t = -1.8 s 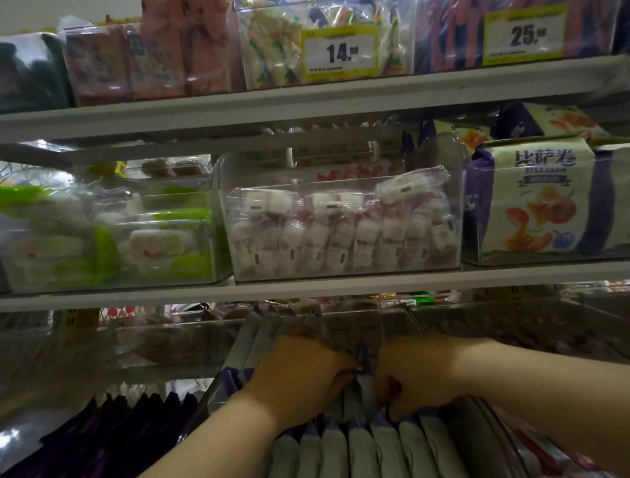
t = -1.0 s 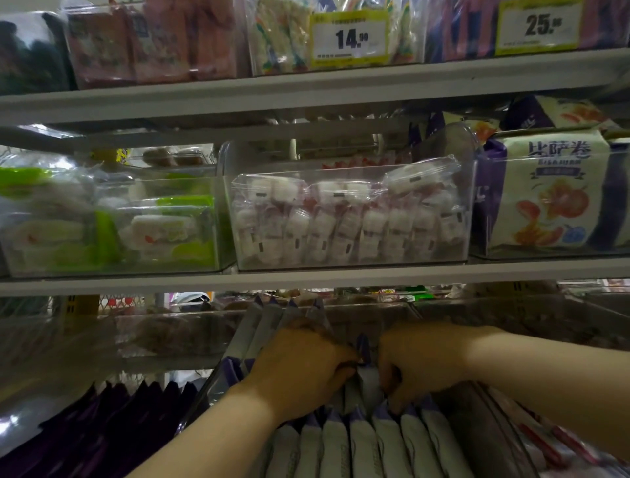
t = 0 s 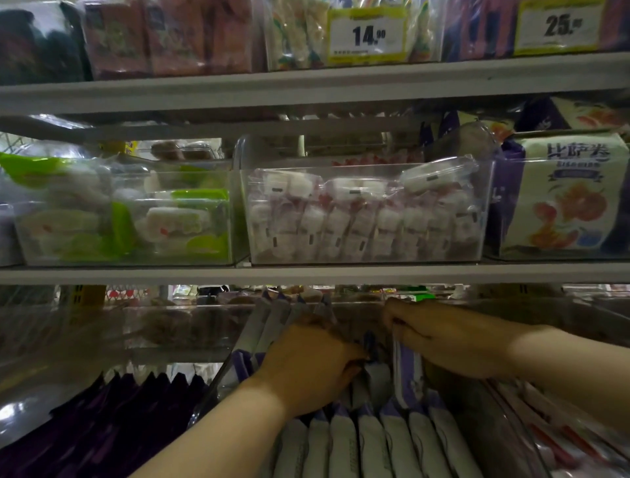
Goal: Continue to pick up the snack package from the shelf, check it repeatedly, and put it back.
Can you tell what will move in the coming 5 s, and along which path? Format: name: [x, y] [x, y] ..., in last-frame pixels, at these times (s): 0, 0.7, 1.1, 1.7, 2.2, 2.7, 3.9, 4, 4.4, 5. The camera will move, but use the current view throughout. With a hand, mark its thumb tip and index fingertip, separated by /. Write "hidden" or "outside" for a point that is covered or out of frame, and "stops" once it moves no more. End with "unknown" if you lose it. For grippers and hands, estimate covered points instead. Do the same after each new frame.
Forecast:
purple and white seaweed roll packet: [408, 370] [465, 372] outside outside outside outside outside outside outside outside
left hand: [365, 359]/[369, 352] [376, 319]/[362, 306] outside outside outside outside outside outside outside outside
right hand: [383, 325]/[384, 336] [511, 431]/[517, 390] outside outside outside outside outside outside outside outside

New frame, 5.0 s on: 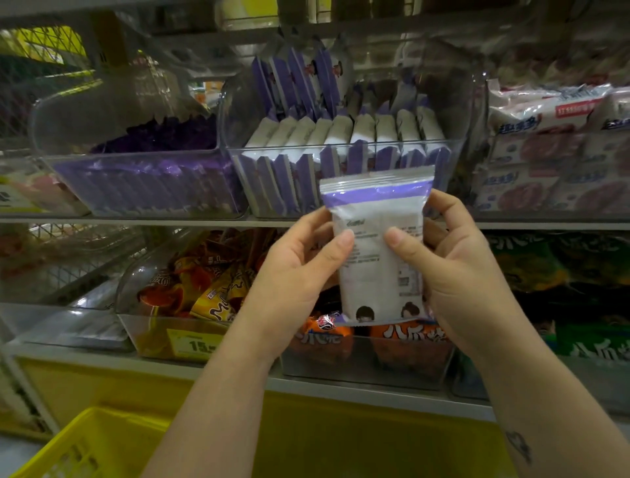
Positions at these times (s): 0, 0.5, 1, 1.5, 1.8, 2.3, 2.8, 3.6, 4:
purple and white seaweed roll packet: [380, 248] [346, 257] [300, 222] [320, 206] [369, 222] [369, 207] [359, 231] [357, 226] [415, 113]
left hand: [352, 236]/[358, 204] [312, 231]/[301, 187] [252, 214]/[241, 194] [330, 230]/[284, 161] [337, 234]/[339, 188] [378, 271]/[342, 184] [342, 257]/[338, 206] [324, 219]/[334, 223] [416, 202]/[359, 65]
right hand: [393, 236]/[402, 191] [360, 260]/[369, 169] [362, 271]/[368, 256] [397, 241]/[401, 245] [402, 221]/[363, 197] [389, 227]/[368, 182] [378, 244]/[355, 198] [381, 244]/[345, 202] [407, 112]/outside

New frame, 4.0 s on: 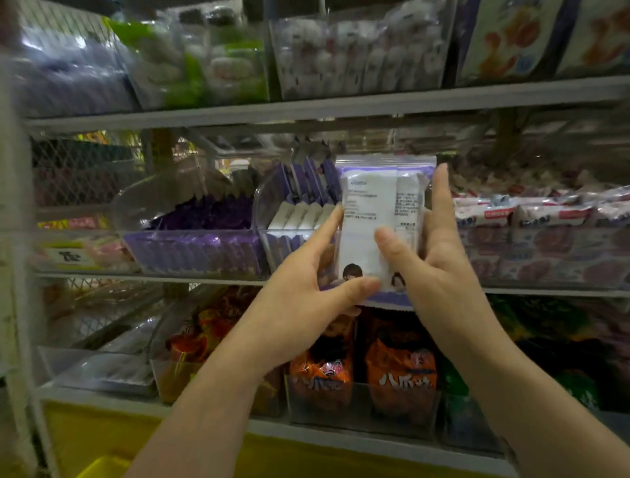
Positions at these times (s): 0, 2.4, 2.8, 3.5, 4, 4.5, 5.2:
purple and white seaweed roll packet: [382, 229] [370, 187] [370, 187] hidden hidden hidden hidden
purple and white seaweed roll packet: hidden hidden hidden hidden hidden [395, 179] [390, 167]
left hand: [383, 282]/[350, 198] [338, 193]/[345, 184] [340, 189]/[355, 191] [398, 183]/[402, 188] [397, 189]/[404, 193] [393, 190]/[402, 194] [377, 141]/[385, 144]
right hand: [376, 231]/[431, 160] [361, 195]/[366, 183] [375, 197]/[375, 202] [407, 162]/[413, 172] [408, 160]/[406, 174] [406, 160]/[400, 171] [398, 181]/[388, 176]

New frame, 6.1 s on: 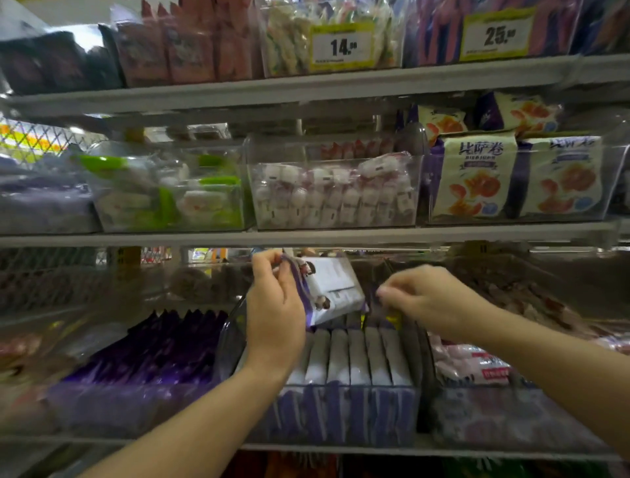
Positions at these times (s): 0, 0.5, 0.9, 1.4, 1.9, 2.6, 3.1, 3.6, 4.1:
purple and white seaweed roll packet: [326, 289] [371, 352] outside outside outside outside outside outside outside
left hand: [282, 258]/[289, 260] [356, 373]/[360, 341] [308, 422]/[316, 426] outside outside outside outside outside outside
right hand: [375, 285]/[377, 300] [357, 327]/[331, 338] outside outside outside outside outside outside outside

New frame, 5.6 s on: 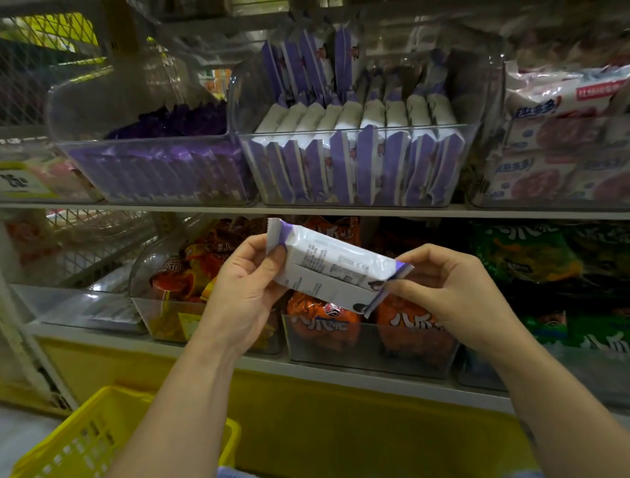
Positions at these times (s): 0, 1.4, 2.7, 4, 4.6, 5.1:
purple and white seaweed roll packet: [335, 268] [321, 255] [379, 44] [401, 63] [405, 65] [405, 65]
left hand: [281, 249]/[289, 237] [325, 273]/[307, 236] [411, 61]/outside [371, 62]/[385, 50] [352, 118]/[357, 97] [349, 117]/[355, 96]
right hand: [381, 284]/[387, 271] [368, 282]/[374, 286] [370, 181]/[362, 10] [382, 63]/[374, 31] [417, 75]/[411, 51] [428, 53]/[412, 37]

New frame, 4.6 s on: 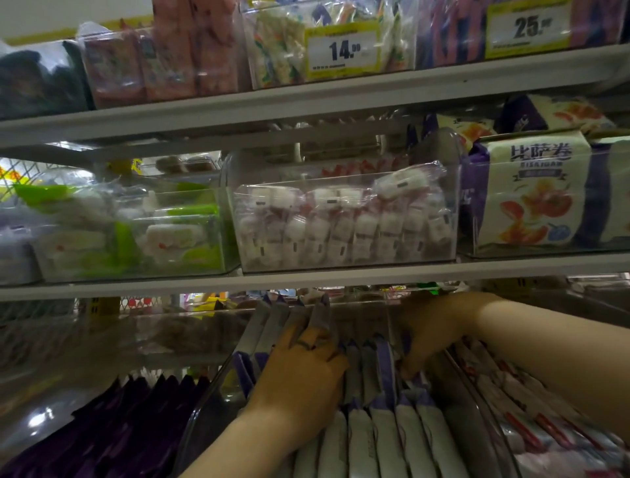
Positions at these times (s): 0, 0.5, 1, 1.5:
purple and white seaweed roll packet: [412, 363] [418, 369] [400, 358] hidden
left hand: [335, 420]/[338, 395] [331, 417]/[336, 393] [337, 377]/[346, 356] [339, 376]/[348, 353]
right hand: [399, 376]/[385, 332] [404, 349]/[384, 329] [410, 402]/[412, 398] [400, 389]/[403, 388]

